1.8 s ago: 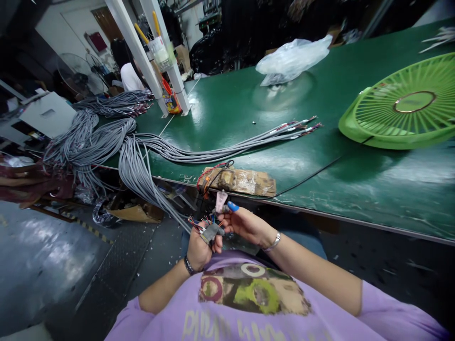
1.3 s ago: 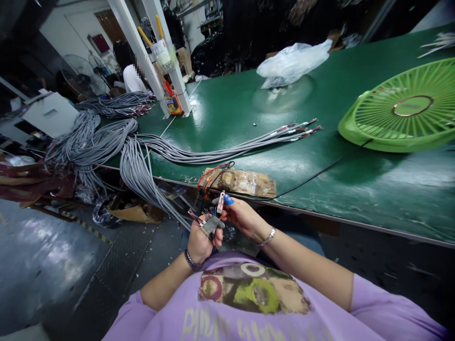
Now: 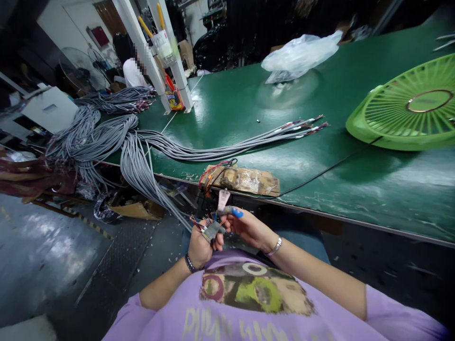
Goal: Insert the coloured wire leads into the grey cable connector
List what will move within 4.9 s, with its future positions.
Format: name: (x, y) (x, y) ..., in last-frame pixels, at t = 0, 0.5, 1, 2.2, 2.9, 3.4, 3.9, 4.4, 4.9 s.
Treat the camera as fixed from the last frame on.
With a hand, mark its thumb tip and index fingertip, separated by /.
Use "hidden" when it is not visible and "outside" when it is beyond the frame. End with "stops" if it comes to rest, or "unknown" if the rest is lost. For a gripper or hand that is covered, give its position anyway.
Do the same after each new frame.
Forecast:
grey cable bunch end with coloured wire leads: (211, 231) (212, 233) (208, 221) (207, 226) (212, 222) (208, 231) (213, 245) (200, 244) (191, 247)
left hand: (216, 223)/(219, 228) (218, 224)/(220, 235) (213, 214)/(218, 220) (211, 217)/(215, 223) (216, 214)/(219, 221) (213, 222)/(219, 221) (229, 240)/(225, 228) (204, 232)/(209, 235) (199, 239)/(200, 242)
right hand: (232, 210)/(224, 215) (222, 221)/(226, 225) (225, 200)/(222, 208) (226, 195)/(220, 202) (226, 192)/(221, 197) (231, 205)/(227, 211) (217, 246)/(212, 237) (208, 228)/(208, 232) (191, 236)/(196, 234)

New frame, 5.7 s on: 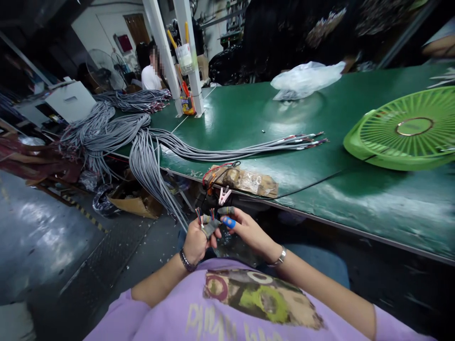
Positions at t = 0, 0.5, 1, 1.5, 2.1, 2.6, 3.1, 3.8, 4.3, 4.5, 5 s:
grey cable bunch end with coloured wire leads: (209, 228) (213, 221) (214, 226) (207, 229) (208, 227) (208, 222) (211, 216) (214, 217) (214, 222) (213, 219) (215, 218)
left hand: (219, 220)/(216, 229) (221, 213)/(218, 220) (222, 220)/(220, 233) (214, 220)/(214, 227) (214, 218)/(214, 224) (218, 216)/(215, 222) (221, 211)/(216, 217) (223, 212)/(219, 219) (225, 216)/(219, 225) (223, 213)/(218, 221) (224, 213)/(219, 221)
right hand: (222, 220)/(219, 217) (224, 213)/(225, 215) (219, 216)/(219, 219) (217, 219)/(218, 220) (219, 220)/(223, 222) (232, 194)/(222, 204) (229, 189)/(222, 196) (229, 188)/(222, 195) (230, 190)/(224, 196) (231, 191)/(225, 198) (230, 188)/(221, 194)

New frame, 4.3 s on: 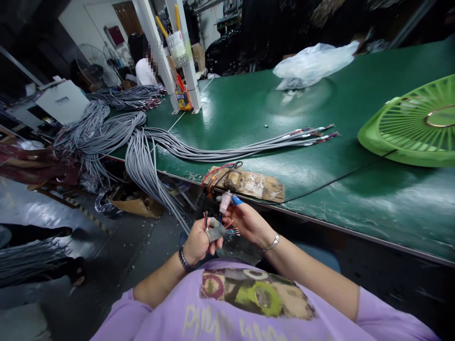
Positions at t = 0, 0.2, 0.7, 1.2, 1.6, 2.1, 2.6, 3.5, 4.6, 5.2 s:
grey cable bunch end with coloured wire leads: (215, 232) (214, 229) (215, 228) (213, 231) (211, 226) (210, 231) (215, 238) (213, 227) (210, 224) (211, 232)
left hand: (226, 226)/(221, 235) (224, 223)/(219, 230) (226, 222)/(220, 229) (221, 223)/(218, 230) (218, 218)/(217, 225) (216, 223)/(215, 230) (222, 230)/(220, 239) (220, 220)/(219, 226) (216, 218)/(216, 223) (217, 224)/(217, 230)
right hand: (232, 196)/(225, 201) (232, 197)/(226, 204) (232, 193)/(222, 199) (230, 197)/(225, 203) (232, 193)/(221, 199) (236, 198)/(223, 209) (219, 225)/(222, 227) (231, 195)/(220, 204) (234, 193)/(221, 201) (228, 208)/(221, 218)

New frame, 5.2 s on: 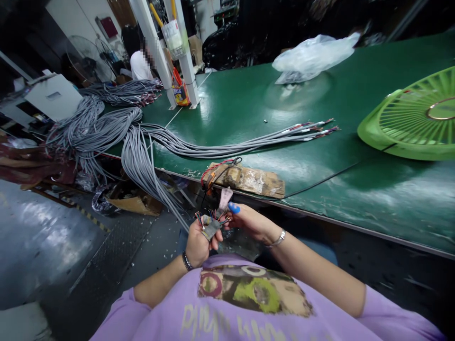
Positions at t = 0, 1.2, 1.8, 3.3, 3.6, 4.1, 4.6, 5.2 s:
grey cable bunch end with coloured wire leads: (210, 229) (214, 234) (210, 230) (214, 220) (215, 222) (213, 227) (214, 223) (212, 229)
right hand: (228, 205)/(220, 215) (221, 223)/(223, 225) (221, 223)/(223, 226) (232, 192)/(224, 204) (231, 190)/(221, 196) (228, 194)/(223, 200) (232, 189)/(222, 195) (231, 190)/(221, 198)

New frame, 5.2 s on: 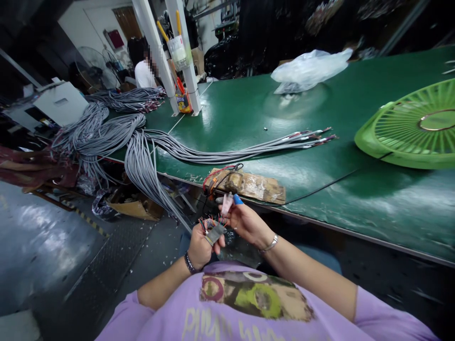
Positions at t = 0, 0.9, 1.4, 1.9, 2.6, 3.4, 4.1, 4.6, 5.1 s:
grey cable bunch end with coloured wire leads: (215, 234) (215, 233) (214, 230) (214, 232) (215, 227) (223, 243) (220, 240) (212, 233) (216, 236)
left hand: (221, 227)/(221, 235) (220, 224)/(221, 229) (218, 221)/(221, 226) (218, 223)/(220, 228) (218, 218)/(221, 225) (235, 239)/(230, 246) (228, 233)/(226, 242) (218, 224)/(219, 232) (222, 227)/(223, 240)
right hand: (233, 195)/(223, 203) (234, 195)/(223, 201) (231, 198)/(224, 203) (234, 195)/(224, 203) (230, 196)/(224, 201) (223, 230)/(226, 232) (222, 225)/(226, 228) (224, 221)/(223, 223) (225, 224)/(228, 227)

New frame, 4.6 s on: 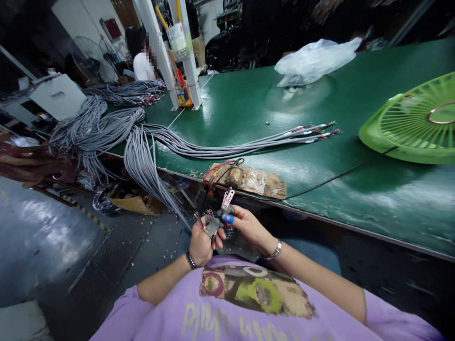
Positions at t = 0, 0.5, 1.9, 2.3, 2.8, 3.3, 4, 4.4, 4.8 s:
left hand: (218, 219)/(219, 226) (222, 222)/(223, 234) (218, 220)/(218, 227) (218, 220)/(218, 227) (219, 221)/(219, 227) (223, 224)/(223, 230) (226, 225)/(225, 236) (228, 226)/(228, 232) (221, 221)/(221, 229)

